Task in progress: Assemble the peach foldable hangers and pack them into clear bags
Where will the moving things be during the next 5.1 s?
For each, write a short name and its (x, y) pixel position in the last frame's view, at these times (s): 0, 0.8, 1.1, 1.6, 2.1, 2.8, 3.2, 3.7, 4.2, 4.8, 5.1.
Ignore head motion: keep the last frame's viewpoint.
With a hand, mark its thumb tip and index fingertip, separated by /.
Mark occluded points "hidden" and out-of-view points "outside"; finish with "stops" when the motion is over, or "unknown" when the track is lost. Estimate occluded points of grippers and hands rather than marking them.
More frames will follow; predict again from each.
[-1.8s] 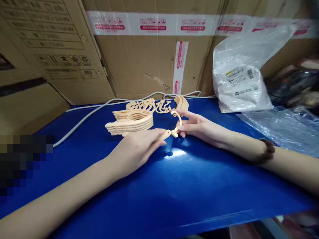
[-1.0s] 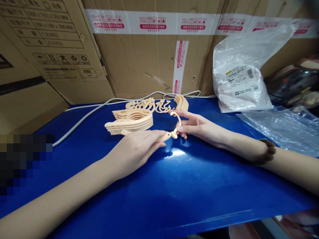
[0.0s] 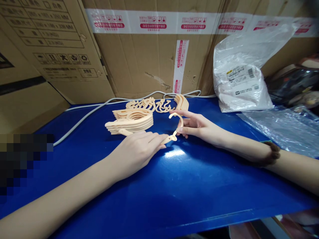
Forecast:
peach hanger hook: (181, 120) (182, 122) (182, 122) (181, 122) (180, 121) (176, 122) (173, 123) stops
peach curved hanger arm: (146, 139) (145, 140) (145, 141) (145, 141) (148, 151) (148, 160) stops
left hand: (167, 146)/(167, 140) (167, 147)/(167, 142) (166, 147)/(167, 141) (167, 148)/(167, 143) (172, 142)/(170, 148) (175, 145)/(174, 144) (172, 142)/(171, 144) (173, 142)/(173, 144) (176, 144)/(172, 144) stops
right hand: (177, 131)/(168, 113) (175, 132)/(167, 116) (175, 133)/(167, 117) (175, 133)/(167, 116) (175, 134)/(168, 117) (173, 133)/(165, 118) (185, 105)/(183, 103) (183, 99)/(189, 99) (181, 100)/(186, 104) (187, 97)/(189, 100) (185, 94)/(186, 95)

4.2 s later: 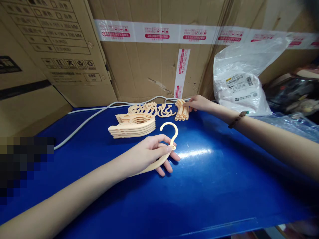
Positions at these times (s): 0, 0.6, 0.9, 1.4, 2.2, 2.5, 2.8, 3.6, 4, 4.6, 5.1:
peach curved hanger arm: (188, 108) (190, 106) (191, 104) (199, 114) (195, 142) (196, 144) (196, 143) (196, 144) (195, 147) (197, 148) (201, 150)
left hand: (179, 150)/(175, 149) (180, 150)/(175, 150) (179, 151)/(176, 151) (176, 147)/(175, 148) (173, 143)/(176, 146) (174, 144)/(176, 147) (175, 144)/(177, 146) (177, 147)/(177, 148) (176, 148)/(174, 148) (175, 146)/(174, 147) (178, 146)/(174, 149)
right hand: (183, 105)/(188, 109) (189, 103)/(190, 106) (186, 99)/(187, 100) (189, 115)/(190, 113) (182, 148)/(182, 148) (183, 152)/(182, 151) (184, 151)/(182, 149) (182, 153)/(182, 151) (183, 155)/(177, 153) (181, 154)/(181, 156) (182, 155)/(187, 158)

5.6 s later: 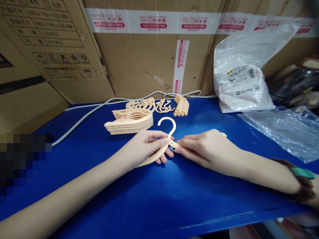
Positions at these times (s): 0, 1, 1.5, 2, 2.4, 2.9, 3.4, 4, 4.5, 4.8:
peach hanger hook: (174, 123) (178, 122) (181, 124) (181, 128) (187, 133) (187, 133) (177, 124) (178, 121) (181, 124) (180, 126)
peach curved hanger arm: (150, 159) (151, 160) (154, 162) (155, 162) (152, 160) (150, 158) (150, 152) (169, 155) (183, 144) (183, 143)
peach curved hanger arm: (199, 145) (200, 147) (198, 150) (194, 140) (193, 140) (191, 140) (182, 127) (185, 121) (185, 121) (184, 123)
left hand: (177, 143)/(174, 145) (174, 143)/(178, 148) (177, 146)/(181, 151) (178, 147)/(175, 162) (178, 159)/(166, 166) (176, 162)/(168, 165) (172, 150)/(163, 158) (175, 158)/(170, 157) (168, 144)/(166, 146) (168, 144)/(167, 145)
right hand: (178, 150)/(186, 154) (180, 153)/(186, 153) (180, 158)/(197, 147) (182, 157)/(188, 129) (182, 161)/(174, 122) (182, 162)/(171, 125) (181, 145)/(176, 136) (187, 129)/(186, 131) (190, 124)/(185, 128) (188, 124)/(185, 127)

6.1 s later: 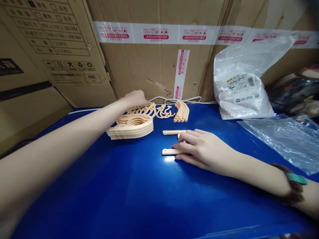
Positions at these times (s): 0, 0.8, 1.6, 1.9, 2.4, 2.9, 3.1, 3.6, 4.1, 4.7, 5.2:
peach hanger hook: (180, 135) (187, 130) (186, 129) (185, 128) (184, 129) (183, 130) stops
peach curved hanger arm: (183, 131) (189, 125) (189, 125) (188, 123) (187, 125) (186, 127) (185, 130) (185, 130) (184, 129) (187, 131) (187, 129)
peach notched hanger extension: (142, 106) (159, 64) (153, 148) (153, 148) (153, 152) (153, 153) (153, 155) (152, 157) stops
left hand: (152, 105)/(145, 105) (161, 67)/(164, 62) (163, 145)/(155, 153) (164, 146)/(156, 157) (165, 154)/(155, 157) (165, 153)/(155, 157) (167, 155)/(154, 157) (166, 154)/(155, 157) (163, 156)/(154, 161) (163, 157)/(156, 161) (162, 157)/(162, 156)
right hand: (177, 156)/(177, 152) (180, 152)/(180, 151) (180, 153)/(175, 151) (180, 153)/(173, 149) (178, 156)/(169, 148) (179, 154)/(169, 148) (179, 156)/(168, 150) (178, 158)/(167, 152) (177, 158)/(167, 152) (181, 159)/(175, 157) (181, 158)/(172, 151)

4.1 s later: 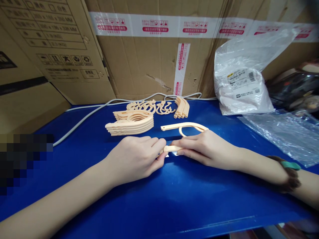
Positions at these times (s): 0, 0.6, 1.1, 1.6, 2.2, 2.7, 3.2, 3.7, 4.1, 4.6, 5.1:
peach hanger hook: (182, 127) (185, 129) (185, 128) (184, 127) (175, 127) (175, 128) (176, 129) (178, 127) stops
peach curved hanger arm: (185, 148) (186, 149) (186, 148) (185, 147) (179, 139) (180, 142) (184, 152) (181, 155) stops
peach curved hanger arm: (185, 124) (188, 125) (188, 124) (187, 124) (177, 123) (178, 125) (180, 125) (183, 124) stops
peach notched hanger extension: (153, 153) (152, 154) (152, 153) (152, 153) (148, 146) (148, 147) (143, 150) (159, 141) (167, 144) (168, 145) (170, 149)
left hand: (165, 150)/(156, 156) (165, 152)/(157, 156) (164, 152)/(163, 151) (164, 151)/(164, 151) (159, 144)/(157, 147) (160, 147)/(157, 149) (156, 158)/(165, 156) (152, 156)/(166, 158) (153, 149)/(168, 151) (169, 161)/(168, 147) (167, 160)/(169, 151)
right hand: (179, 153)/(168, 147) (182, 154)/(176, 152) (182, 152)/(173, 146) (183, 152)/(172, 145) (190, 130)/(185, 131) (186, 131)/(180, 132) (188, 133)/(178, 131) (187, 135)/(178, 130) (187, 135)/(178, 130) (186, 135)/(179, 128) (186, 133)/(180, 128)

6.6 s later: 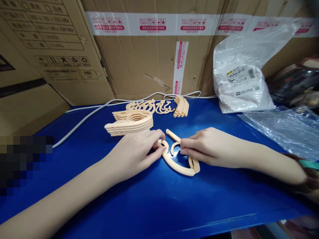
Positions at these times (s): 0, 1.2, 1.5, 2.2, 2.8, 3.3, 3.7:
peach hanger hook: (174, 145) (165, 144) stops
peach curved hanger arm: (176, 167) (146, 161) (145, 159) (145, 160) (145, 160) stops
peach curved hanger arm: (182, 143) (169, 153) stops
peach notched hanger extension: hidden hidden hidden hidden (149, 103) (156, 93) (189, 128)
left hand: (164, 147)/(162, 146) (158, 143)/(165, 139) (157, 140)/(163, 141) (158, 139)/(163, 143) stops
right hand: (182, 154)/(191, 156) (168, 110)/(169, 113) (150, 101)/(154, 100) (146, 102)/(149, 98) (148, 104)/(150, 99) (153, 84)/(157, 90) (184, 121)/(183, 130)

